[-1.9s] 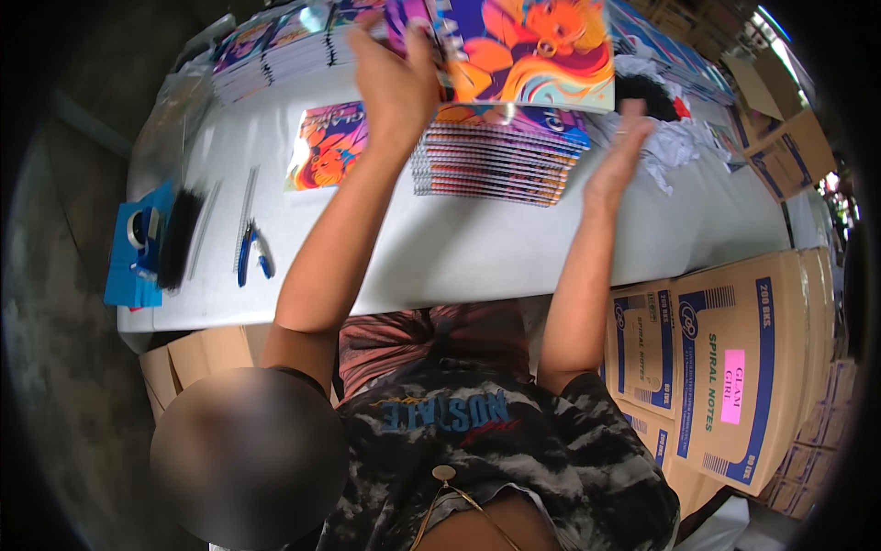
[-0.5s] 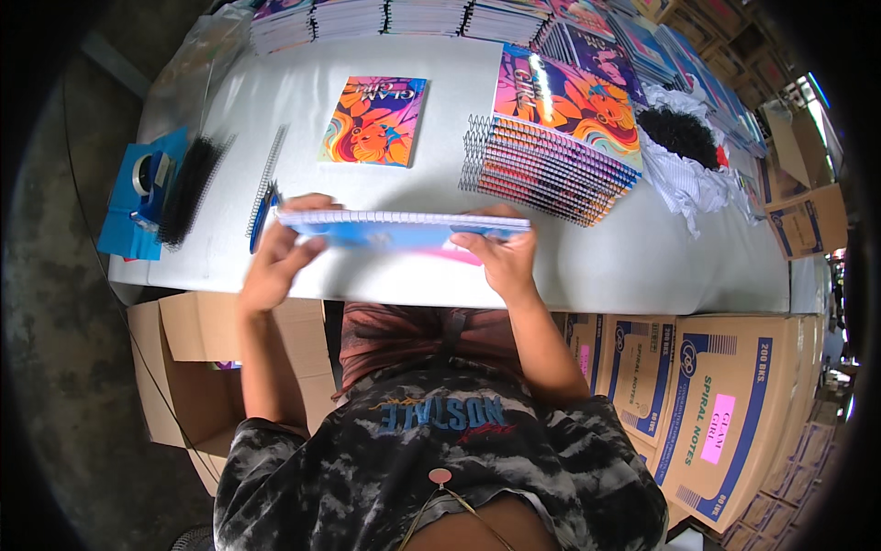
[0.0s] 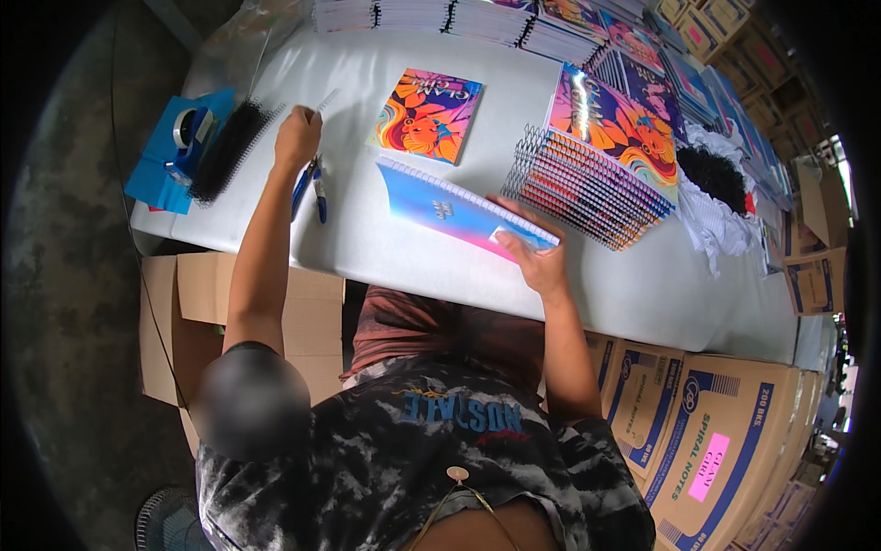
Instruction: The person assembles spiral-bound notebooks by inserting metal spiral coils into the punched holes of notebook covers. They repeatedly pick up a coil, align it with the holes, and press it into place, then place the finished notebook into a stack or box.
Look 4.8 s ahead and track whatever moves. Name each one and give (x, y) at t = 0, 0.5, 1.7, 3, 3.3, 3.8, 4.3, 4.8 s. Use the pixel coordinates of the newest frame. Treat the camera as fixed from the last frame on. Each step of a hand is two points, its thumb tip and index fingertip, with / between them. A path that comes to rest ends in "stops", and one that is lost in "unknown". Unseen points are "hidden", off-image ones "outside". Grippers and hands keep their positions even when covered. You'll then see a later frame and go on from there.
colorful Glam Girl notebook: (461, 214) (464, 209) (467, 221) (447, 256) (444, 258) (413, 222) (421, 239) (389, 271)
black spiral coil: (310, 131) (373, 152) (376, 160) (369, 190) (394, 212) (379, 185) (401, 206) (375, 217)
left hand: (317, 117)/(309, 112) (378, 155)/(374, 165) (391, 176)/(400, 141) (429, 297)/(403, 219) (437, 326)/(429, 251) (459, 329)/(465, 243) (467, 315)/(450, 226) (368, 239)/(372, 203)
right hand: (500, 226)/(497, 204) (508, 225)/(507, 206) (511, 238)/(506, 215) (471, 273)/(469, 247) (460, 271)/(459, 240) (455, 263)/(452, 229) (440, 269)/(440, 227) (410, 276)/(413, 197)

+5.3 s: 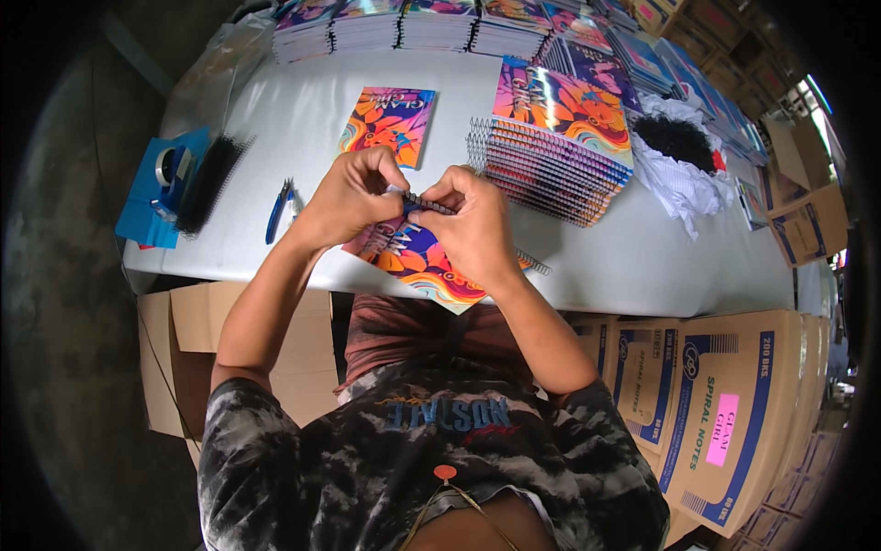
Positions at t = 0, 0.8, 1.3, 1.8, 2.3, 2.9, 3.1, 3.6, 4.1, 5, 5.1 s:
colorful Glam Girl notebook: (420, 255) (560, 104) stops
colorful Glam Girl notebook: (388, 125) (388, 125) (386, 124) (375, 218) (395, 186) (400, 222) (403, 223) (407, 212) (424, 224) (417, 203) (416, 204)
black spiral coil: (454, 218) (545, 137) (545, 137) hidden hidden hidden hidden hidden hidden hidden hidden
black spiral coil: hidden hidden hidden hidden hidden hidden hidden hidden hidden (275, 172) (314, 169)
left hand: (396, 198)/(400, 189) (453, 92)/(447, 82) (401, 161)/(395, 144) (286, 172)/(300, 197) (405, 245)/(399, 234) (413, 298)/(416, 260) (389, 283)/(401, 259) (351, 229)/(343, 203) (344, 223)/(349, 208) (288, 163)/(295, 165) (310, 171)/(316, 182)
right hand: (417, 217)/(430, 201) (625, 163)/(653, 159) (455, 223)/(456, 196) (424, 217)/(434, 182) (403, 318)/(409, 266) (438, 338)/(426, 323) (472, 283)/(476, 259) (453, 230)/(462, 206) (460, 233)/(454, 203) (469, 212)/(463, 190) (469, 212)/(464, 190)

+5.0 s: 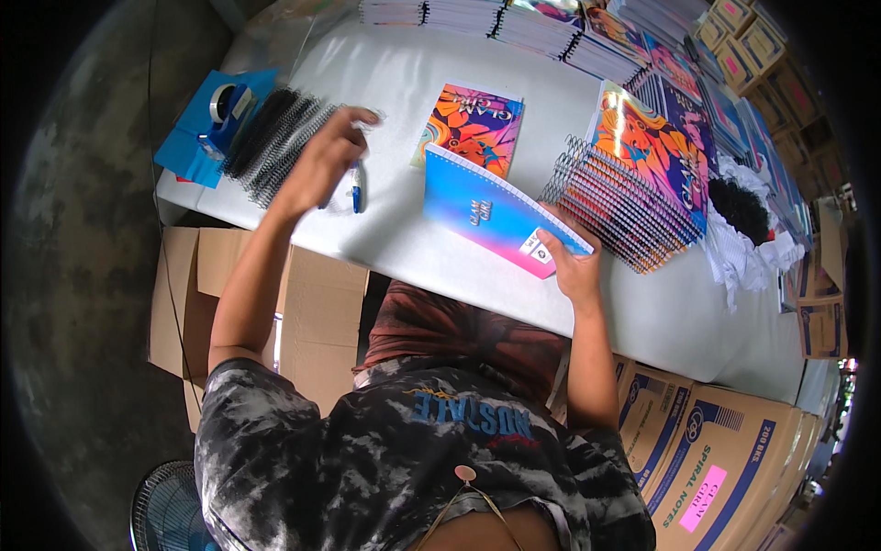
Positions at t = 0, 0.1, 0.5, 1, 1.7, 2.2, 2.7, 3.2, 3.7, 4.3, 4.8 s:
colorful Glam Girl notebook: (496, 214) (495, 213) (493, 221) (492, 233) (459, 257) (446, 260) (473, 253) (467, 259) (457, 261) (490, 251) (473, 245)
black spiral coil: (344, 138) (390, 146) (407, 153) (414, 162) (373, 169) (372, 186) (390, 176) (381, 183) (385, 192) (392, 183) (431, 193)
left hand: (362, 133)/(368, 135) (386, 147)/(388, 160) (409, 152)/(406, 161) (441, 206)/(429, 131) (416, 272)/(381, 216) (434, 262)/(383, 183) (444, 240)/(423, 180) (447, 269)/(425, 177) (428, 239)/(396, 175) (472, 253)/(457, 208) (472, 325)/(487, 240)
right hand: (539, 233)/(539, 209) (540, 233)/(540, 208) (537, 240)/(534, 217) (531, 253)/(527, 226) (503, 277)/(497, 251) (490, 282)/(487, 254) (507, 269)/(507, 239) (505, 274)/(498, 249) (504, 283)/(495, 256) (507, 260)/(511, 231) (509, 269)/(506, 242)

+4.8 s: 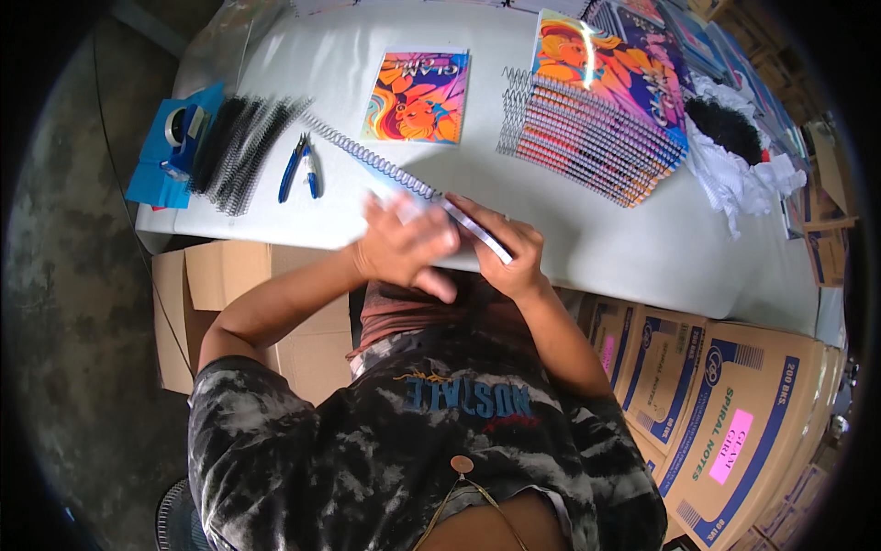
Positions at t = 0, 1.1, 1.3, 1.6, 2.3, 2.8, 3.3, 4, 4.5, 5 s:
colorful Glam Girl notebook: (427, 204) (389, 189) (398, 144) (426, 248) outside (764, 64) (632, 72) (622, 73) stops
colorful Glam Girl notebook: (417, 98) (417, 98) (417, 98) (417, 98) (417, 98) (417, 98) (417, 98) (417, 98) (442, 225) (408, 190)
black spiral coil: (372, 160) (390, 167) (392, 120) (469, 179) (618, 88) hidden hidden hidden hidden hidden
left hand: (445, 288)/(438, 195) (471, 314)/(470, 231) (450, 274)/(413, 179) (359, 167)/(369, 160) (470, 5)/outside unknown
right hand: (473, 223)/(460, 194) (439, 227)/(444, 183) (400, 283)/(425, 167) (404, 173)/(404, 158) (716, 97)/(738, 86) unknown

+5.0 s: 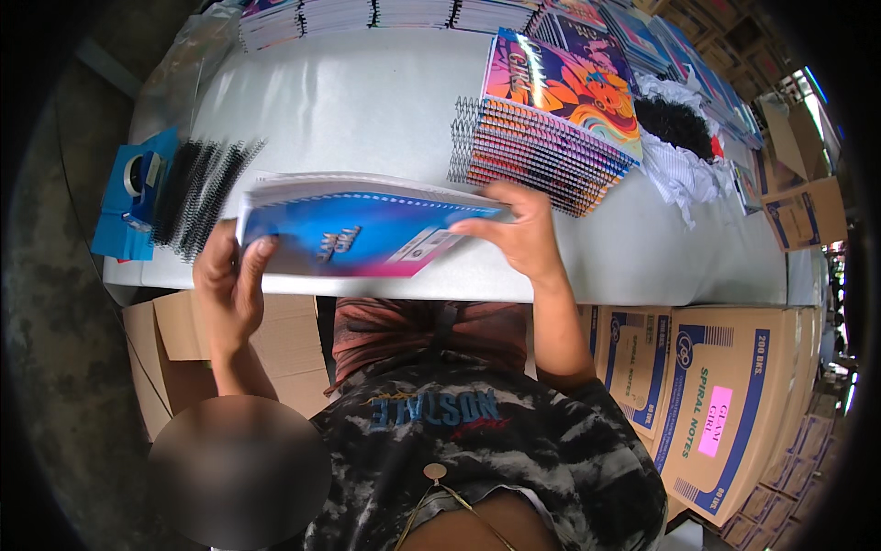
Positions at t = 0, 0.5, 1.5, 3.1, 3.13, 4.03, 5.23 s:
colorful Glam Girl notebook: (365, 231) (420, 215) (408, 209) (389, 249) (386, 249) (368, 279) (390, 287)
black spiral coil: hidden (248, 168) (307, 193) (292, 194) (287, 203) (306, 252) hidden
left hand: (287, 240)/(289, 226) (270, 184)/(262, 169) (308, 186)/(308, 205) (363, 272)/(304, 204) (360, 271)/(294, 207) (381, 297)/(315, 256) (418, 281)/(370, 219)
right hand: (448, 234)/(456, 212) (463, 224)/(461, 212) (461, 214)/(455, 191) (446, 251)/(429, 229) (444, 253)/(427, 232) (411, 281)/(395, 259) (376, 285)/(365, 244)

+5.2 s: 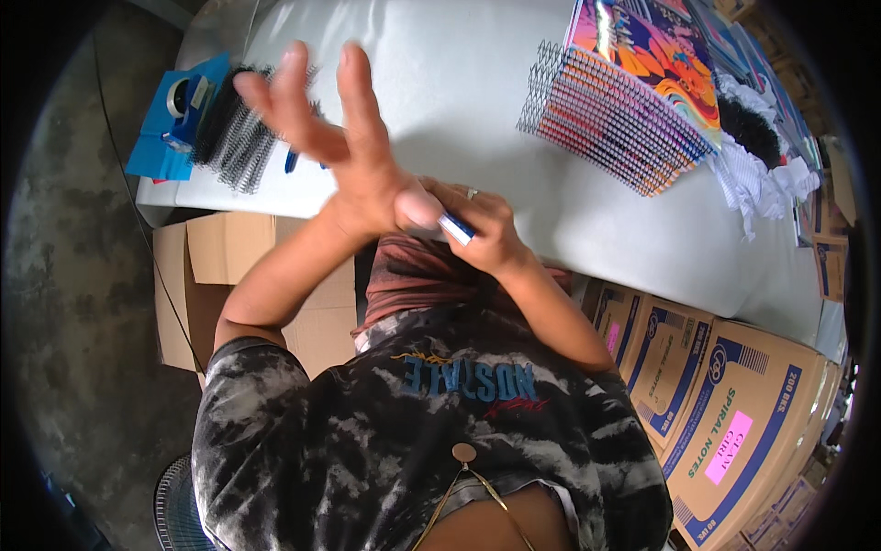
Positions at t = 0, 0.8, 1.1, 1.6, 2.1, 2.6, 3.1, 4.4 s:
colorful Glam Girl notebook: (443, 225) (368, 214) (384, 212) (701, 16) (642, 56) (595, 41) stops
black spiral coil: hidden (378, 146) (441, 163) (693, 52) (619, 87) hidden hidden hidden
stack of unbound notebooks: hidden hidden hidden hidden hidden (286, 328) (322, 322) (238, 352)
left hand: (474, 226)/(433, 146) (343, 158)/(350, 141) (355, 150)/(349, 143) outside (567, 6)/outside (231, 311)/(232, 316) (315, 314)/(304, 317) (238, 352)/(228, 369)
right hand: (427, 222)/(423, 175) (375, 158)/(379, 146) (384, 163)/(396, 141) (788, 119)/(794, 123) (707, 128)/(717, 122) (442, 188)/(458, 150) (402, 200)/(398, 176) (370, 279)/(344, 261)

